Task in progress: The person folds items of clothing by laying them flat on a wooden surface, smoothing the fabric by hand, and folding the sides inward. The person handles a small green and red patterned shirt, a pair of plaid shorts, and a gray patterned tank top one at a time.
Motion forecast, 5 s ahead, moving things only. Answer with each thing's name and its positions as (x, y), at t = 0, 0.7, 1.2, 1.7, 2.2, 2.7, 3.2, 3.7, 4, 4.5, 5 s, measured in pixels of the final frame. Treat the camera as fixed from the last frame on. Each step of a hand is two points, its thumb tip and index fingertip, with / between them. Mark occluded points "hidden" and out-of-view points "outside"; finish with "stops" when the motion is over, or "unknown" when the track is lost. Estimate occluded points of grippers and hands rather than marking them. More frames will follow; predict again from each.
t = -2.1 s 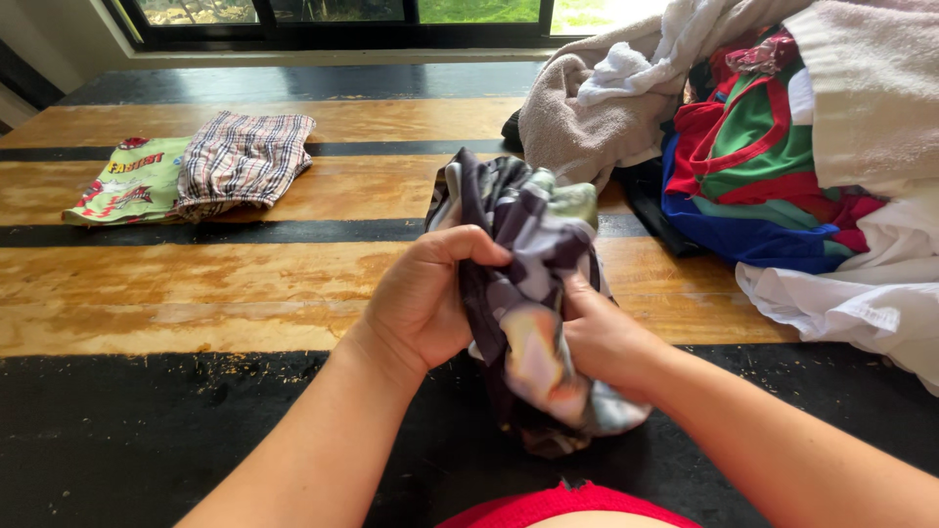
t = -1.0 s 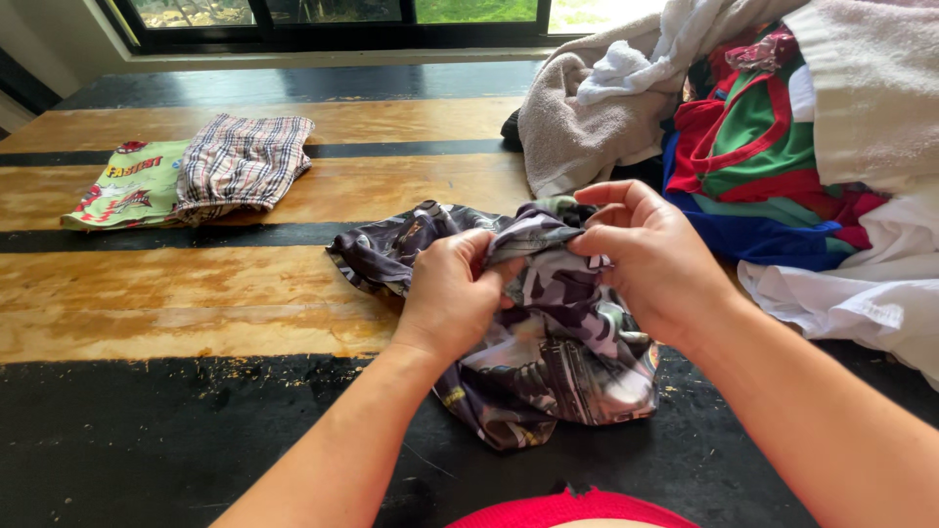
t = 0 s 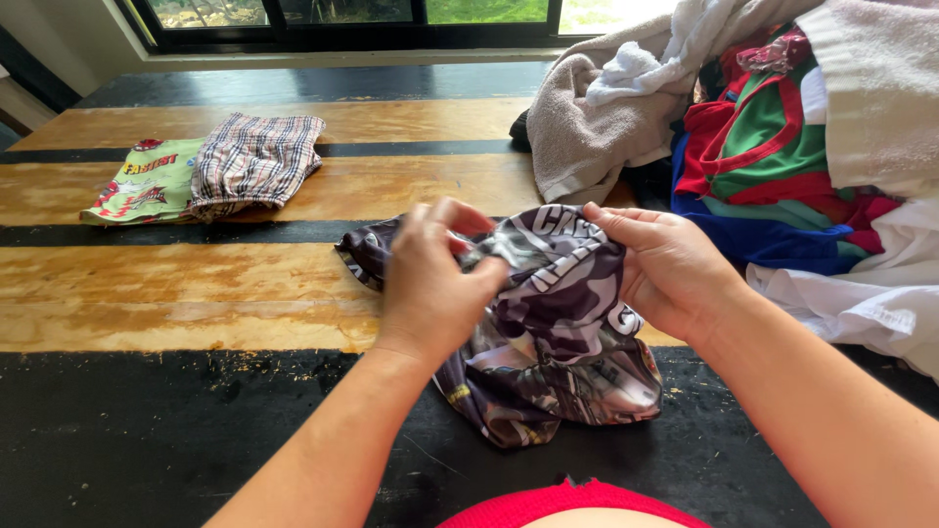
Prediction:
gray camouflage Call of Duty shirt: (531, 323) (497, 324) (467, 294) (503, 269) (505, 270) (497, 282) (496, 290) (501, 300) (501, 298) (465, 263) (482, 273)
left hand: (478, 261)/(469, 224) (354, 229)/(377, 234) (294, 221)/(316, 228) (446, 249)/(433, 232) (464, 303)/(452, 280) (426, 207)/(439, 236) (433, 243)/(445, 266) (439, 297)/(444, 319) (444, 276)/(475, 291) (340, 184)/(365, 172) (372, 278)/(355, 251)
right hand: (603, 205)/(586, 216) (594, 230)/(574, 238) (612, 296)/(597, 275) (612, 231)/(598, 220) (616, 237)/(611, 234) (600, 251)/(590, 246) (596, 259)/(591, 251) (594, 250)/(575, 253) (590, 254)/(588, 271) (528, 331)/(531, 300) (600, 254)/(600, 211)

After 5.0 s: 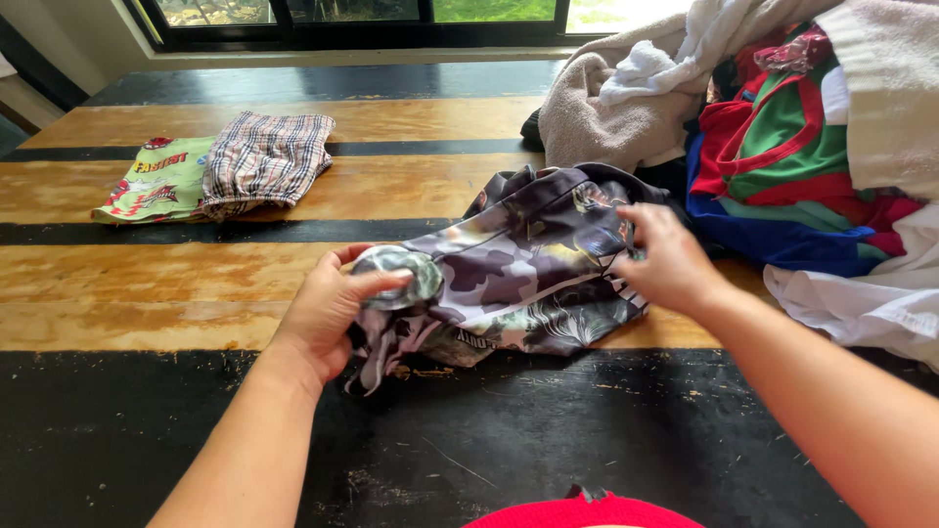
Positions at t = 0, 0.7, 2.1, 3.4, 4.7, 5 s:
gray camouflage Call of Duty shirt: (506, 271) (529, 311) (429, 61) (479, 333) (502, 343) (492, 306)
left hand: (402, 275)/(382, 248) (433, 283)/(444, 301) (264, 43)/outside (403, 312)/(368, 272) (371, 234)/(362, 233) (345, 110)/(340, 120)
right hand: (622, 254)/(622, 210) (627, 268)/(646, 254) (627, 59)/(621, 2) (601, 333)/(611, 284) (682, 207)/(663, 196) (680, 160)/(685, 129)

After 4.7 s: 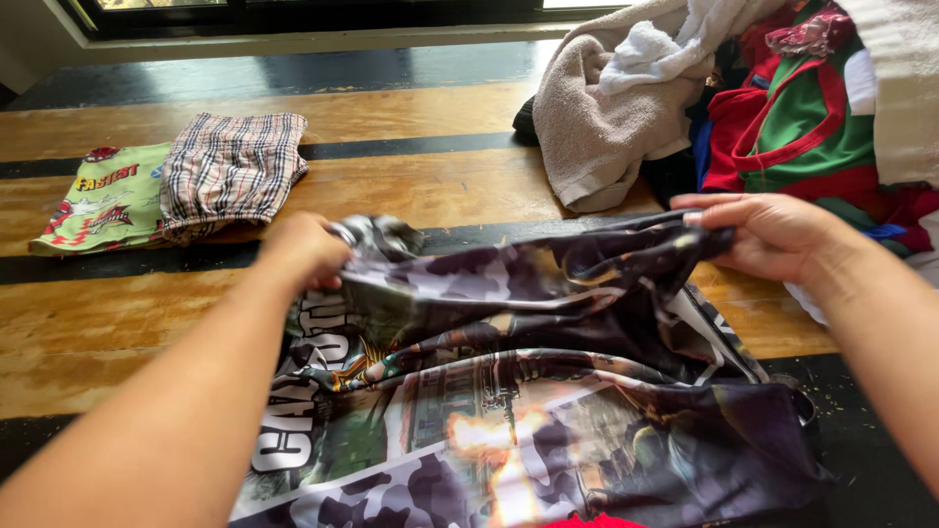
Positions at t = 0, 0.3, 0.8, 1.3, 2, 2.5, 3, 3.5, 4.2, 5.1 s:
gray camouflage Call of Duty shirt: (506, 374) (493, 332) (488, 332) (501, 344) (502, 343) (512, 329) (512, 340) (505, 353) (488, 343) (487, 359)
left hand: (350, 257)/(339, 256) (309, 119)/(304, 129) (482, 365)/(457, 317) (360, 373)/(317, 332) (442, 373)/(396, 327) (558, 413)/(524, 349) (556, 420)/(523, 350) (486, 355)/(448, 299) (406, 310)/(367, 273) (500, 370)/(462, 314)
right hand: (698, 216)/(674, 202) (694, 164)/(696, 127) (542, 364)/(551, 307) (650, 348)/(660, 308) (784, 407)/(807, 390) (803, 383)/(808, 386) (858, 460)/(842, 392) (675, 376)/(674, 335) (640, 280)/(656, 243) (541, 391)/(551, 326)

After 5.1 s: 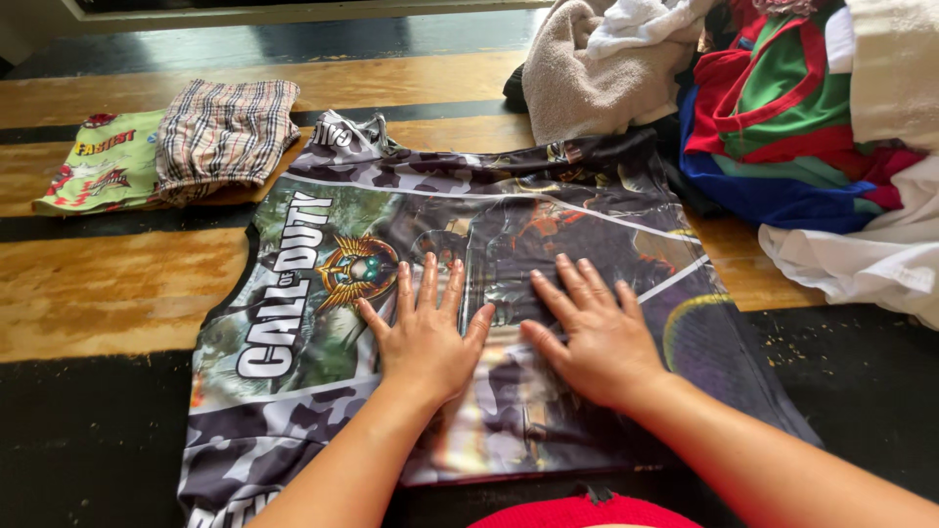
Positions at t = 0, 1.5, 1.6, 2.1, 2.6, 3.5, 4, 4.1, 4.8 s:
gray camouflage Call of Duty shirt: (477, 301) (452, 316) (451, 318) (458, 273) (489, 282) (484, 262) stops
left hand: (489, 310)/(455, 259) (235, 455)/(273, 439) (250, 401)/(281, 386) (216, 253)/(253, 248) (240, 330)/(272, 335) (372, 274)/(360, 248) (408, 304)/(377, 259) (408, 300)/(374, 256) (419, 310)/(375, 258)
right hand: (527, 331)/(539, 272) (624, 492)/(612, 380) (610, 489)/(602, 377) (714, 374)/(685, 336) (782, 344)/(745, 342) (559, 281)/(575, 248) (659, 295)/(677, 245) (679, 292)/(698, 248) (661, 284)/(678, 241)

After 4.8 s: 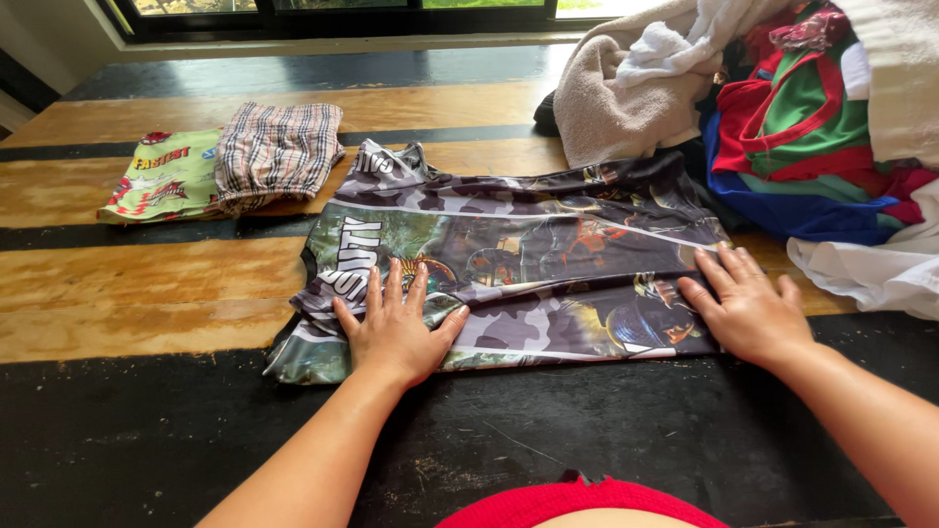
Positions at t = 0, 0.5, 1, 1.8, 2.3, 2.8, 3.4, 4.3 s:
left hand: (464, 313)/(418, 266) (465, 315)/(419, 268) (437, 319)/(418, 317) (515, 314)/(492, 266) (428, 264)/(411, 239) (473, 309)/(451, 265) (473, 309)/(451, 261) (484, 312)/(456, 258)
right hand: (684, 288)/(697, 248) (537, 327)/(542, 281) (669, 295)/(681, 253) (545, 320)/(553, 269) (648, 281)/(670, 246) (602, 298)/(613, 255) (668, 290)/(689, 251) (676, 305)/(700, 261)

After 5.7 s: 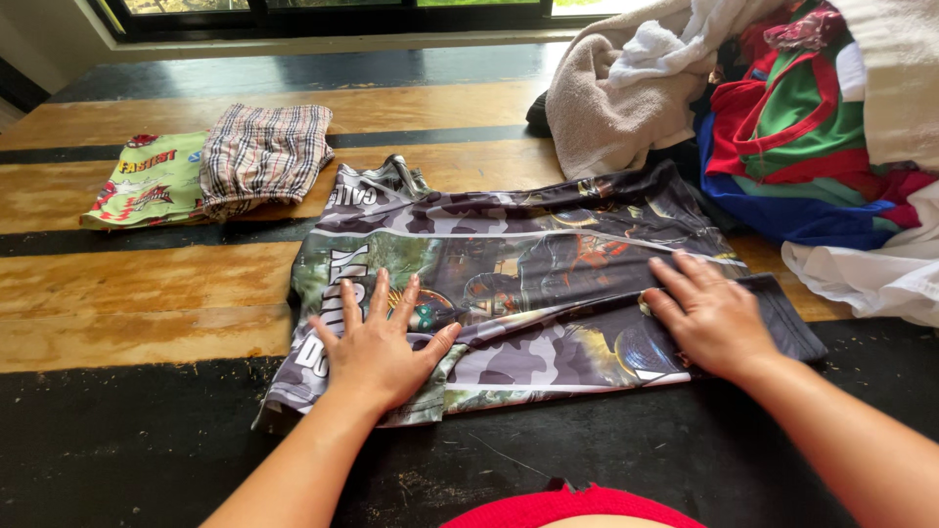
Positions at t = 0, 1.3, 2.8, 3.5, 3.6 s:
gray camouflage Call of Duty shirt: (516, 293) (515, 294) (539, 334) stops
left hand: (457, 332)/(413, 273) (362, 191)/(352, 201) (446, 323)/(427, 272) (444, 323)/(443, 286) (440, 319)/(438, 306)
right hand: (651, 300)/(658, 262) (662, 225)/(668, 200) (572, 342)/(597, 290) (769, 311)/(764, 299) (778, 316)/(771, 310)

